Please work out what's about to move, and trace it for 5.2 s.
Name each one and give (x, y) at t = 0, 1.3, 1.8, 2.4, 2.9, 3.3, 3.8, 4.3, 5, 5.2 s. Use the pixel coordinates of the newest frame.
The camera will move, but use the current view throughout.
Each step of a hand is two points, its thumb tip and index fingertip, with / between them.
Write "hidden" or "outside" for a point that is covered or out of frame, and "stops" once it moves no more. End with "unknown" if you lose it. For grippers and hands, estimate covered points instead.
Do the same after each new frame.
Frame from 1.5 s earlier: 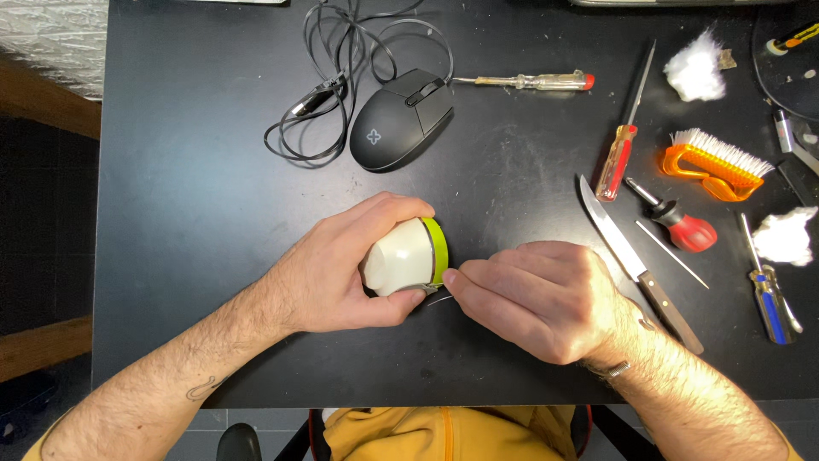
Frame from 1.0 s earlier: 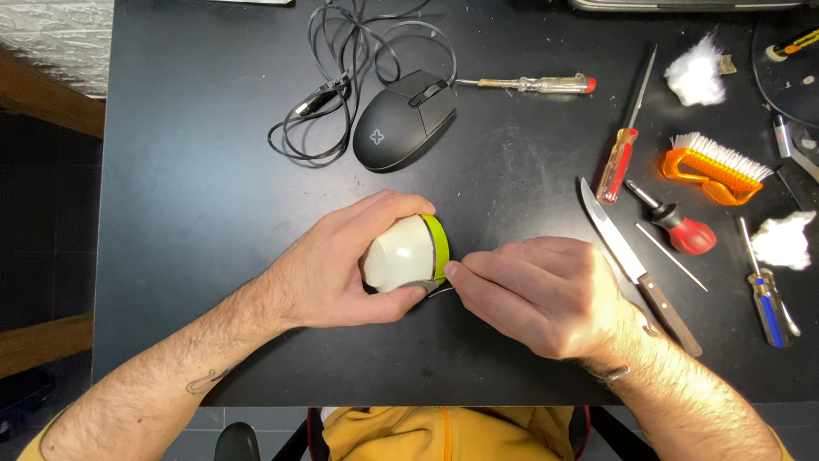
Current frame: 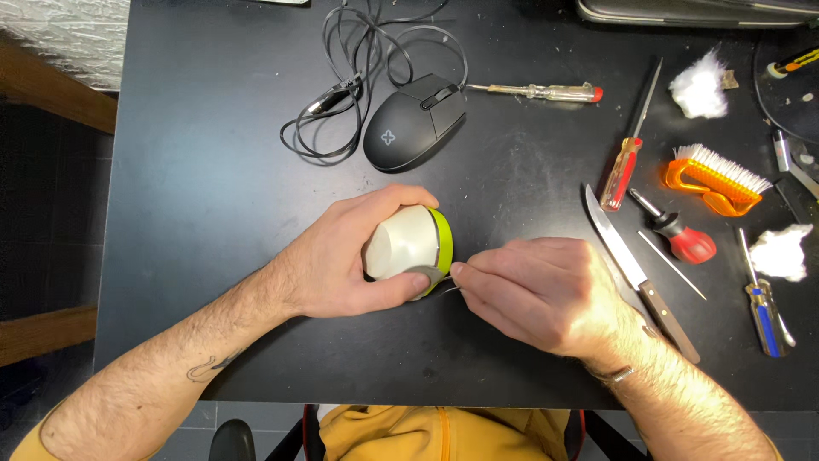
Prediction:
round white and lime-green speaker: (409, 251) (419, 269) (412, 267) (430, 266) (426, 278) (428, 286) (462, 259) (478, 272) (471, 277) (471, 275)
curved metal tweezers: (450, 284) (459, 271) (501, 304) (485, 266) (474, 280) (468, 293) (511, 258) (535, 259) (521, 264) (520, 259)
left hand: (425, 282)/(434, 211) (431, 312)/(445, 234) (447, 335)/(444, 224) (453, 336)/(427, 238) (445, 304)/(416, 261) (403, 278)/(408, 277) (400, 255)/(425, 257) (443, 304)/(439, 267) (437, 304)/(427, 285) (440, 307)/(422, 285)
right hand: (460, 282)/(464, 271) (460, 270)/(465, 260) (446, 295)/(465, 263) (433, 317)/(449, 204) (435, 318)/(430, 229) (427, 320)/(428, 233) (457, 308)/(451, 207) (483, 327)/(454, 214) (472, 329)/(446, 227) (474, 329)/(442, 228)

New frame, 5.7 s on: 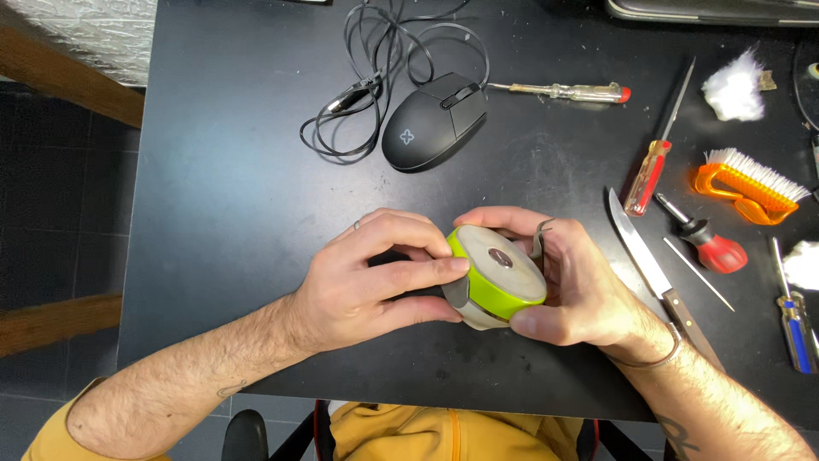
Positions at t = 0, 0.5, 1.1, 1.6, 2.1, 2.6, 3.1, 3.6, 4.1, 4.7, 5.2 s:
round white and lime-green speaker: (494, 277) (485, 283) (484, 296) (481, 302) (488, 296) (484, 293) (479, 294) (488, 287) (482, 289) (475, 290) (488, 277)
curved metal tweezers: (539, 243) (529, 248) (518, 255) (516, 258) (523, 251) (518, 250) (513, 256) (525, 248) (521, 247) (513, 250) (532, 239)
left hand: (459, 309)/(462, 266) (455, 315)/(445, 285) (445, 299)/(438, 299) (443, 302)/(437, 303) (437, 281)/(462, 274) (445, 296)/(452, 289) (442, 291)/(431, 294) (444, 286)/(449, 269) (435, 277)/(440, 281) (433, 287)/(429, 287) (436, 279)/(443, 261)
right hand: (519, 322)/(460, 226) (508, 327)/(455, 241) (509, 331)/(451, 251) (508, 329)/(446, 259) (518, 319)/(449, 254) (504, 314)/(445, 250) (502, 321)/(447, 257) (521, 316)/(450, 247) (516, 318)/(447, 250) (503, 323)/(445, 254) (521, 313)/(457, 233)

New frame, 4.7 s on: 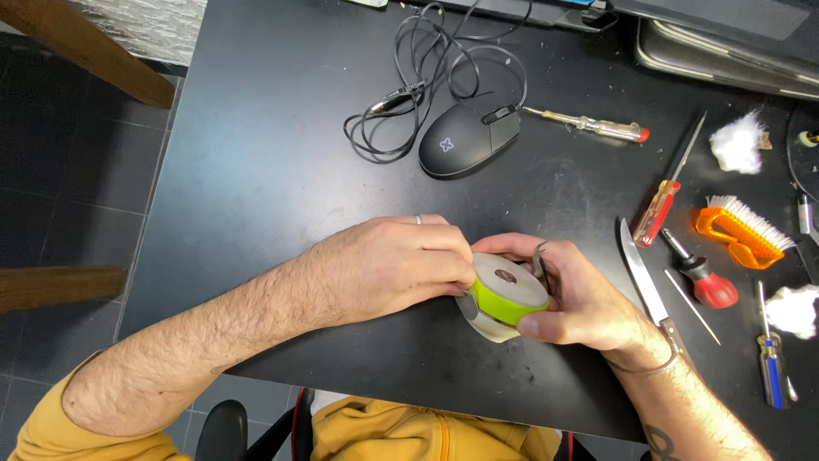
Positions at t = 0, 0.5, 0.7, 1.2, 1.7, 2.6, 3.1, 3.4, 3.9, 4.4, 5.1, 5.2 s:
round white and lime-green speaker: (502, 296) (518, 285) (511, 288) (507, 296) (505, 301) (515, 295) (524, 293) (527, 300) (517, 293) (511, 295) (523, 288) (519, 283)
curved metal tweezers: (539, 262) (561, 254) (550, 258) (540, 265) (538, 269) (548, 261) (573, 271) (576, 279) (558, 267) (555, 269) (567, 260) (570, 264)
left hand: (466, 288)/(461, 287) (470, 280)/(481, 264) (470, 278)/(473, 274) (468, 279)/(464, 287) (467, 288)/(461, 291) (465, 276)/(479, 272) (475, 280)/(480, 261) (477, 286)/(476, 279) (469, 276)/(470, 274) (466, 275)/(461, 279) (468, 276)/(475, 267) (474, 294)/(487, 253)
right hand: (525, 330)/(470, 259) (546, 322)/(486, 241) (533, 328)/(480, 246) (529, 332)/(475, 259) (531, 336)/(474, 258) (547, 326)/(476, 257) (543, 346)/(492, 245) (546, 352)/(495, 249) (532, 340)/(485, 248) (537, 341)/(478, 254) (556, 333)/(490, 242) (530, 331)/(492, 240)

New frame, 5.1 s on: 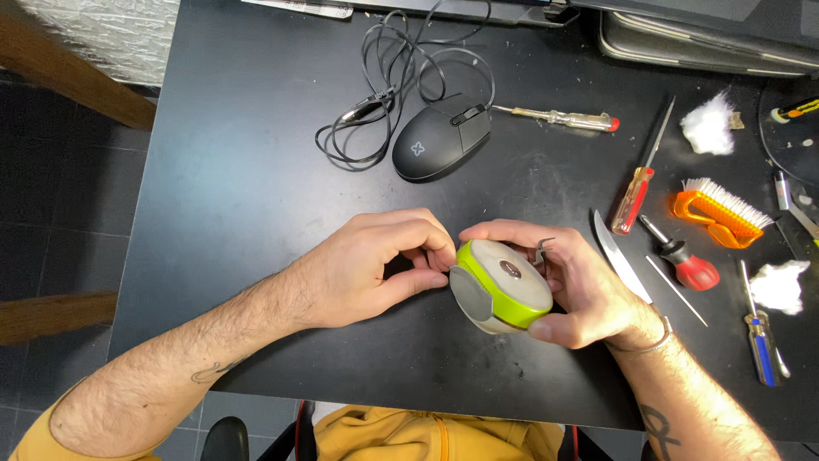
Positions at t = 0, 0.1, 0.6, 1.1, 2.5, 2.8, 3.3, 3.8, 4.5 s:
round white and lime-green speaker: (499, 286) (495, 281) (496, 282) (483, 284) (480, 283) (481, 283) (480, 283) (486, 277) (487, 279)
curved metal tweezers: (541, 255) (543, 258) (554, 305) (539, 311) (537, 289) (535, 289) (537, 294) (546, 287) (545, 288)
left hand: (444, 278)/(449, 269) (452, 296)/(460, 254) (463, 335)/(468, 263) (447, 295)/(477, 236) (437, 291)/(473, 246) (434, 290)/(472, 243) (437, 290)/(470, 235) (449, 303)/(472, 226) (442, 297)/(474, 228)
right hand: (535, 328)/(466, 242) (510, 328)/(467, 240) (481, 315)/(500, 235) (466, 325)/(493, 255) (471, 324)/(490, 241) (471, 322)/(490, 241) (471, 319)/(490, 241) (475, 313)/(500, 236) (477, 317)/(497, 239)

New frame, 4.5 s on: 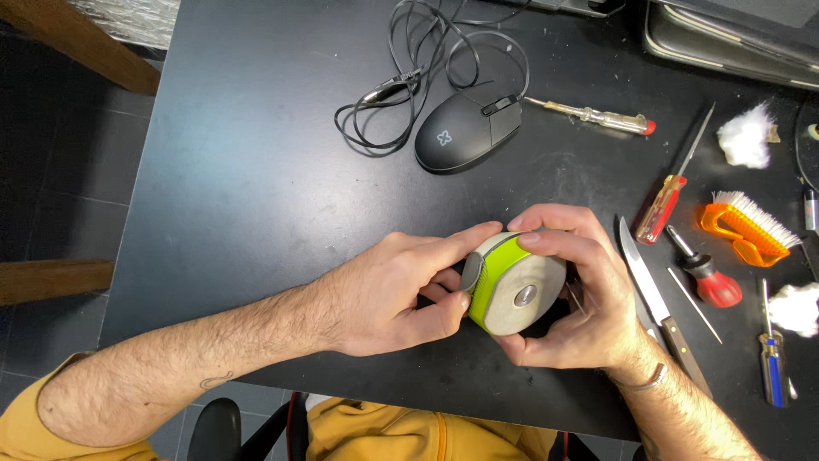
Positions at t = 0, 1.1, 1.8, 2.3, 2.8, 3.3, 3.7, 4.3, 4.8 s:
round white and lime-green speaker: (513, 282) (524, 261) (521, 261) (517, 257) (516, 257) (526, 254) (529, 254) (499, 274) (459, 255)
curved metal tweezers: (575, 296) (583, 282) (573, 298) (576, 298) (573, 296) (581, 278) (589, 269) (559, 273) (570, 262)
left hand: (465, 299)/(503, 226) (461, 267)/(480, 273) (455, 266)/(456, 268) (447, 260)/(436, 272) (446, 262)/(436, 273) (462, 262)/(459, 260) (472, 271)/(474, 256) (492, 353)/(507, 207) (469, 283)/(496, 212)
right hand: (497, 319)/(528, 240) (500, 300)/(545, 217) (490, 291)/(550, 231) (482, 288)/(549, 232) (481, 289)/(547, 229) (492, 289)/(565, 215) (498, 300)/(566, 208) (499, 338)/(518, 217) (595, 266)/(523, 239)

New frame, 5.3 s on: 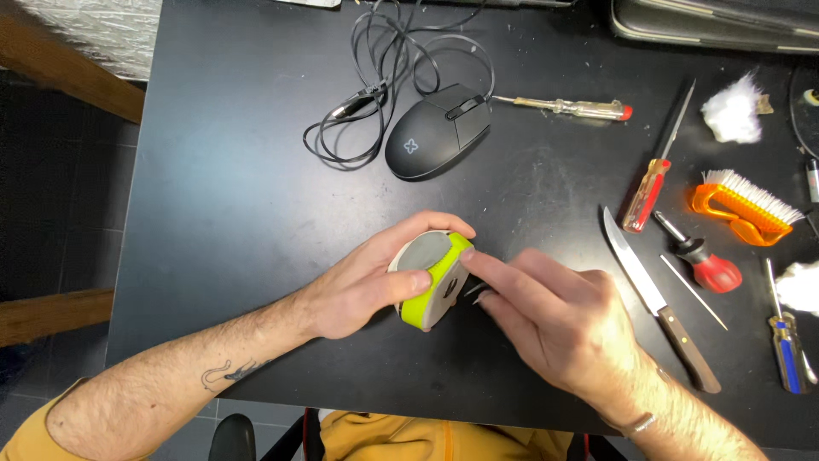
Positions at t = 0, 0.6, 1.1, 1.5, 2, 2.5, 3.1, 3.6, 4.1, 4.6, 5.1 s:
round white and lime-green speaker: (430, 278) (439, 283) (440, 290) (440, 292) (438, 292) (444, 305) (447, 308) (450, 314) (451, 321) (443, 315) (441, 307)
curved metal tweezers: (481, 293) (454, 296) (506, 308) (476, 310) (490, 324) (513, 334) (520, 335) (518, 334) (516, 339) (512, 326) (508, 319)
left hand: (425, 276)/(472, 237) (430, 276)/(474, 246) (446, 288)/(485, 235) (455, 353)/(483, 263) (452, 348)/(481, 265) (455, 360)/(480, 275) (462, 363)/(485, 269) (459, 371)/(488, 275) (455, 372)/(487, 287) (452, 368)/(481, 279) (453, 359)/(476, 274)
right hand: (492, 289)/(473, 257) (495, 309)/(472, 289) (502, 301)/(469, 296) (483, 309)/(473, 294) (481, 316)/(485, 311) (488, 320)/(516, 333) (501, 329)/(524, 338) (501, 334)/(517, 345) (491, 341)/(510, 349) (470, 337)/(499, 338) (470, 332)/(495, 328)

